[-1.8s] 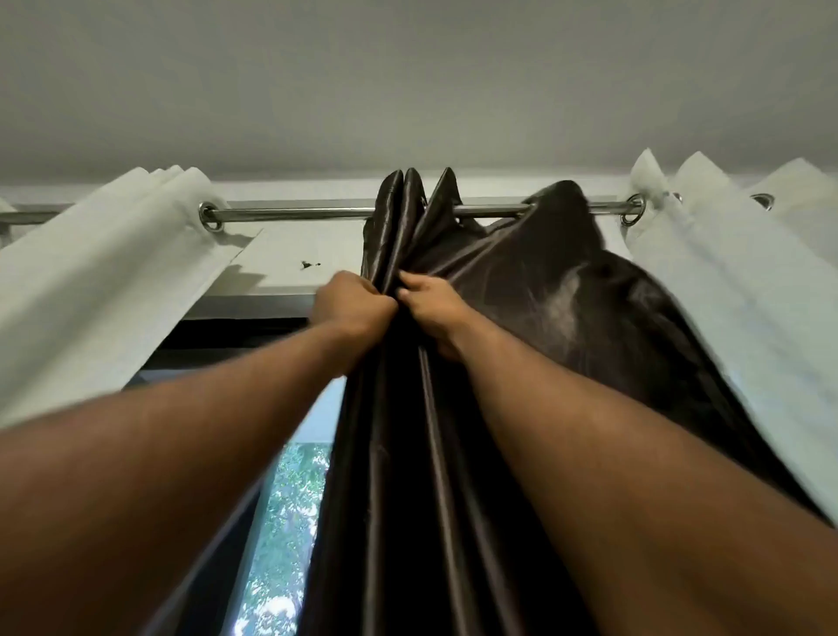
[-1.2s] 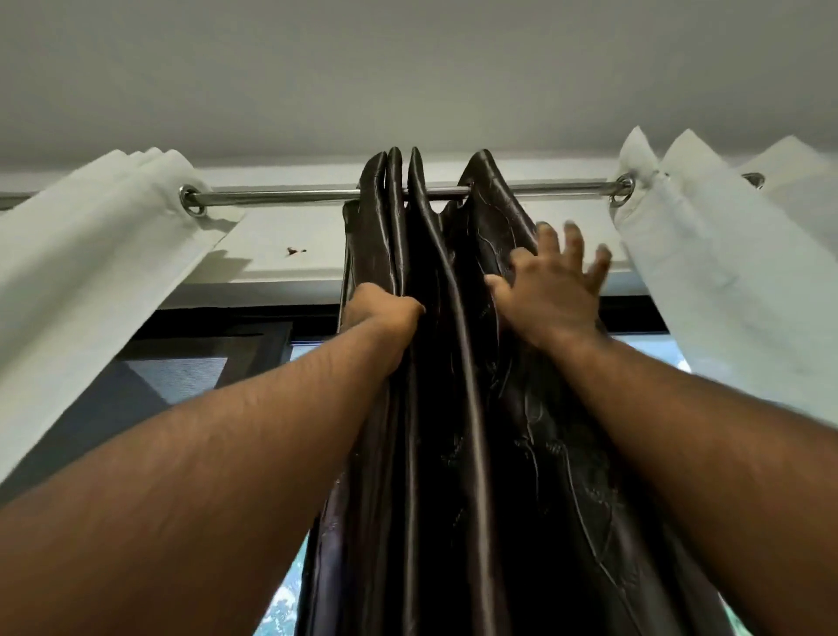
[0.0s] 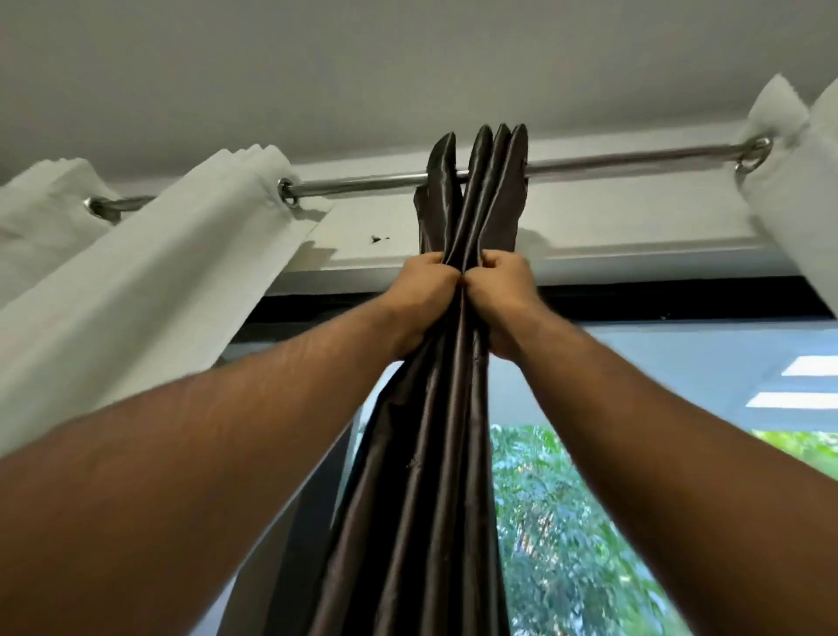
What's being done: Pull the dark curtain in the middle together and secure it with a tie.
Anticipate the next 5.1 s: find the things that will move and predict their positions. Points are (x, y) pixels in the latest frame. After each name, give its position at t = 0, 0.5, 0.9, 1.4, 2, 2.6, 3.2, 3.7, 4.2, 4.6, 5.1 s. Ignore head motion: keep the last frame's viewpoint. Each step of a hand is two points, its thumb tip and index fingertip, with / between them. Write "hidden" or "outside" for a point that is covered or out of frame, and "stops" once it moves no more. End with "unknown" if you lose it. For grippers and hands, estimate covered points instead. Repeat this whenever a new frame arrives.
dark brown curtain: (445, 393) (484, 575) outside outside outside outside outside outside outside outside outside
left hand: (457, 292)/(480, 276) (487, 566)/(483, 449) outside outside outside unknown
right hand: (463, 287)/(449, 274) (543, 559)/(550, 487) outside outside outside unknown

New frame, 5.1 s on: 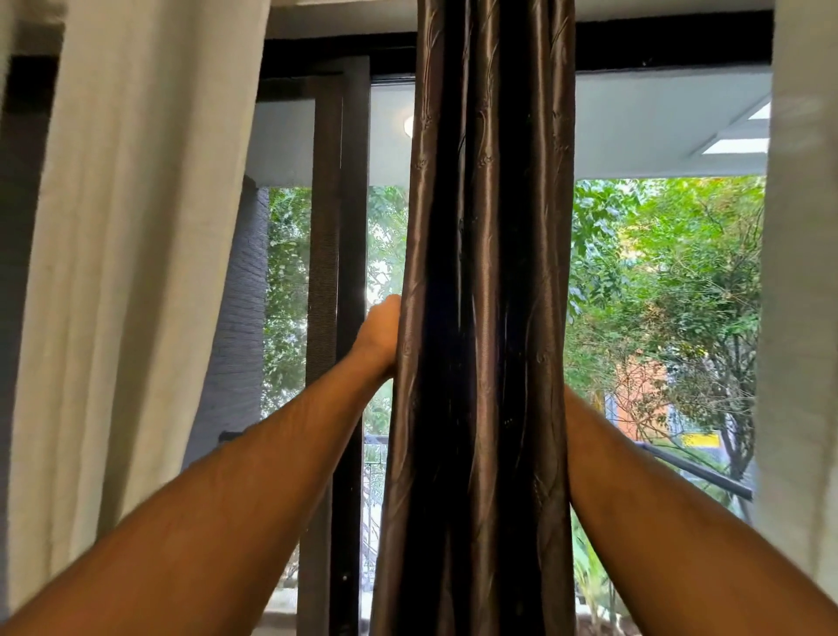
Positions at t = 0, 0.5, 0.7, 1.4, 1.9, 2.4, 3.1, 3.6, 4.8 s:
dark brown curtain: (484, 321) (514, 319) (519, 311) (501, 300) (464, 294) (495, 298) (483, 240) (477, 301) (463, 307)
dark brown curtain tie: hidden hidden hidden (405, 307) (595, 323) (612, 313) (473, 309) (480, 317) (456, 323)
left hand: (421, 313)/(425, 317) (407, 299)/(405, 289) (394, 230)/(375, 199) (397, 290)/(409, 274) (369, 289)/(365, 280) (487, 318)/(502, 347) (467, 296)/(471, 297) (455, 348)/(436, 319) (434, 322)/(430, 288)
right hand: (497, 376)/(499, 397) (588, 337)/(594, 348) (598, 334)/(601, 332) (568, 315)/(552, 310) (589, 312)/(583, 286) (598, 313)/(590, 301) (480, 329)/(436, 296) (443, 308)/(450, 308) (441, 304)/(434, 298)

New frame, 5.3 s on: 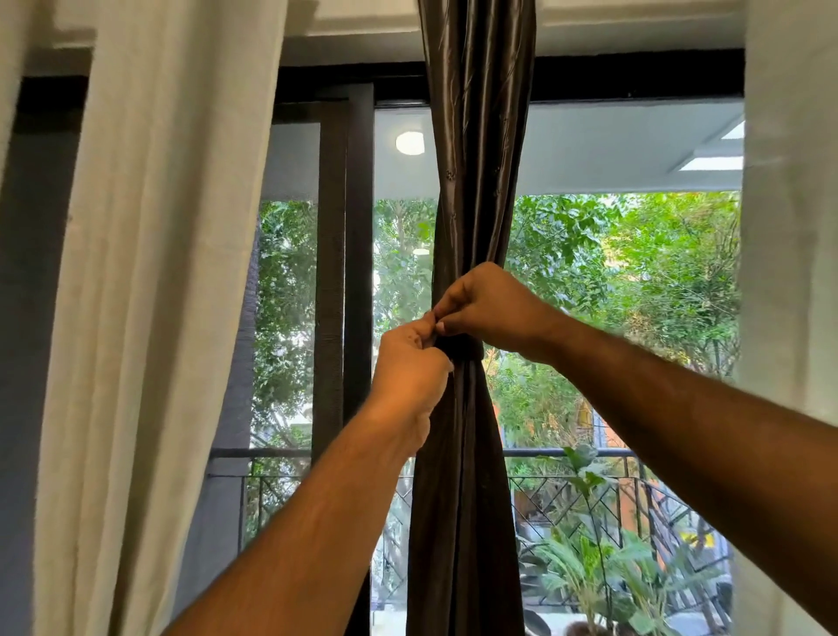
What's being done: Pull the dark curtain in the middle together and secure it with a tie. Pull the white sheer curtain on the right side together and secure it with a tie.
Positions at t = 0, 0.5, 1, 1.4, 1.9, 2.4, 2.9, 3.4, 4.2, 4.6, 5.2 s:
dark brown curtain: (465, 321) outside stops
dark brown curtain tie: (458, 348) (512, 352) (512, 352) (512, 352) hidden hidden hidden hidden hidden hidden hidden
white sheer curtain: (790, 275) (790, 275) (790, 275) (790, 275) (790, 275) outside outside outside outside outside outside
left hand: (444, 372)/(462, 318) (499, 322)/(492, 273) (807, 177)/(791, 101) outside outside outside outside outside outside outside/(834, 19) outside
right hand: (441, 328)/(434, 324) (559, 337)/(525, 307) outside outside outside outside outside outside outside outside outside

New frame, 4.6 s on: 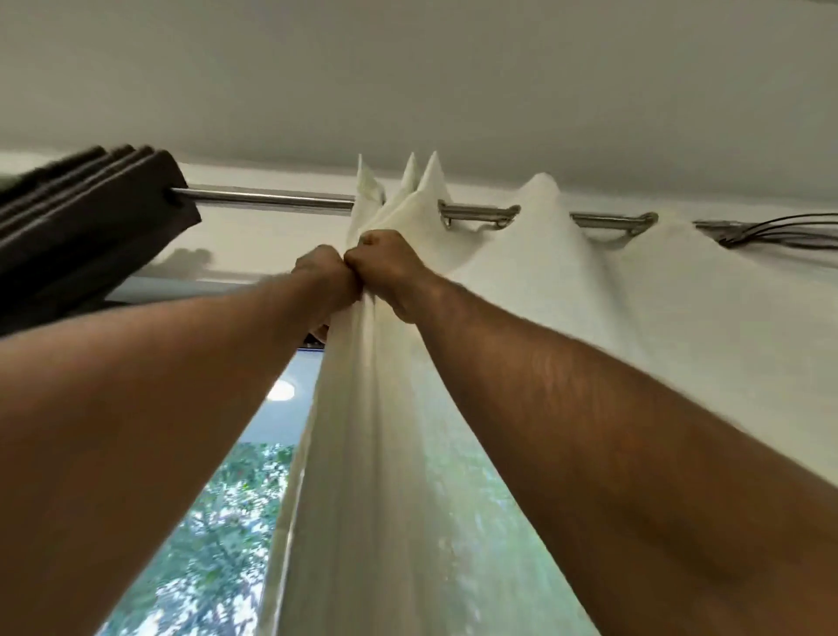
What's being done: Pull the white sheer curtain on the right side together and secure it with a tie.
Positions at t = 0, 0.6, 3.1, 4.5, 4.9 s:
white sheer curtain: (426, 407) (493, 391) (590, 499) hidden hidden
left hand: (346, 280)/(342, 279) (419, 254)/(409, 247) (498, 363)/(519, 309) outside unknown
right hand: (351, 267)/(357, 266) (435, 258)/(448, 242) (510, 305)/(491, 311) outside unknown

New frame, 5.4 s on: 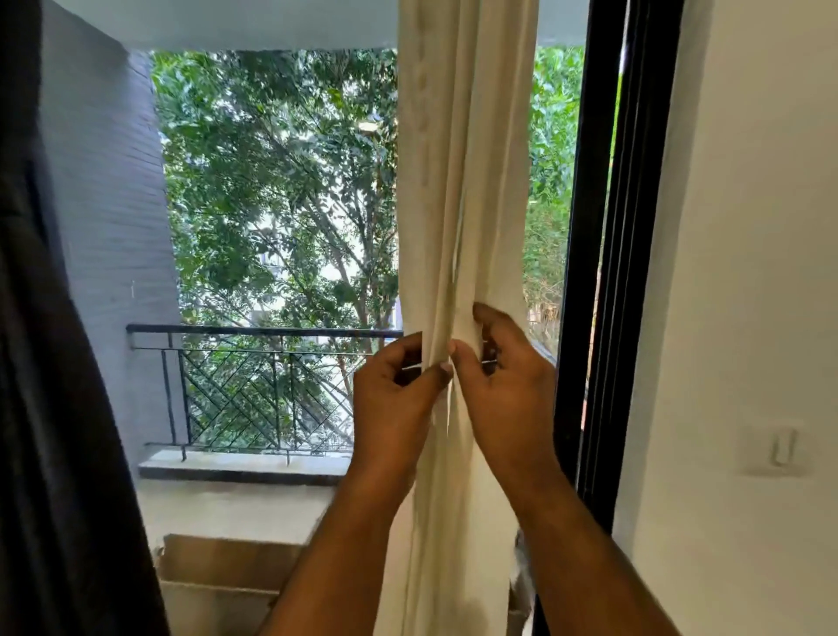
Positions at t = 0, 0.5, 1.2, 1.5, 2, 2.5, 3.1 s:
white sheer curtain: (456, 308) (465, 307) (443, 319) (448, 334) (437, 343) (422, 365) (448, 440)
left hand: (446, 365)/(446, 337) (465, 382)/(453, 357) (385, 374)/(382, 333) (400, 374)/(407, 341) (409, 427)/(390, 390) (364, 462)/(357, 439) (445, 557)/(403, 494)
right hand: (456, 341)/(467, 299) (451, 351)/(449, 335) (463, 383)/(436, 349) (478, 411)/(456, 395) (463, 432)/(481, 406) (444, 489)/(447, 476) (416, 585)/(409, 573)

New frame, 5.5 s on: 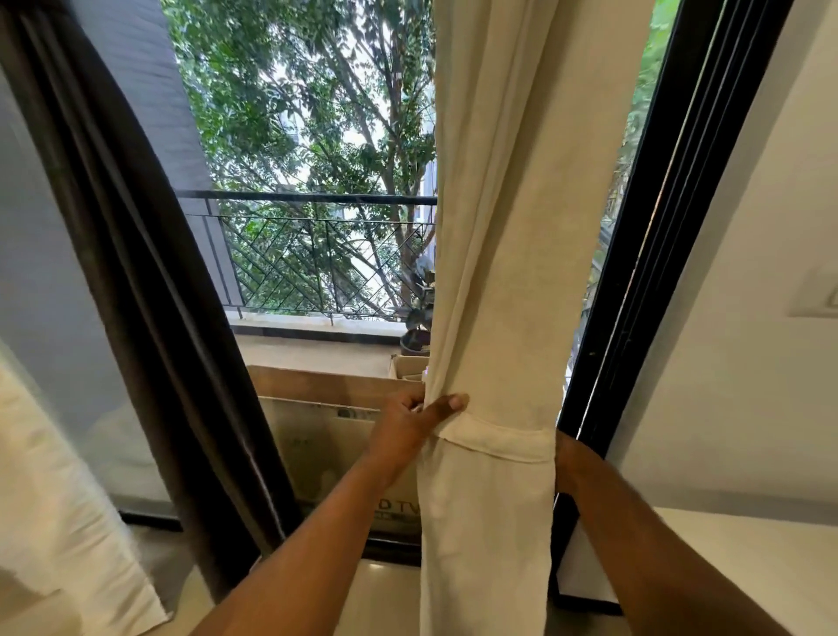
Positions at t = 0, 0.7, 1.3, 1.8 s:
white sheer curtain: (511, 288) (487, 284) (495, 291) (510, 292)
white curtain tie: (498, 442) (428, 395) (474, 432) (496, 420)
left hand: (463, 398)/(456, 399) (416, 403)/(413, 401) (443, 447)/(487, 428) (494, 429)/(487, 418)
right hand: (491, 438)/(506, 449) (463, 396)/(471, 386) (484, 433)/(483, 414) (499, 430)/(494, 417)

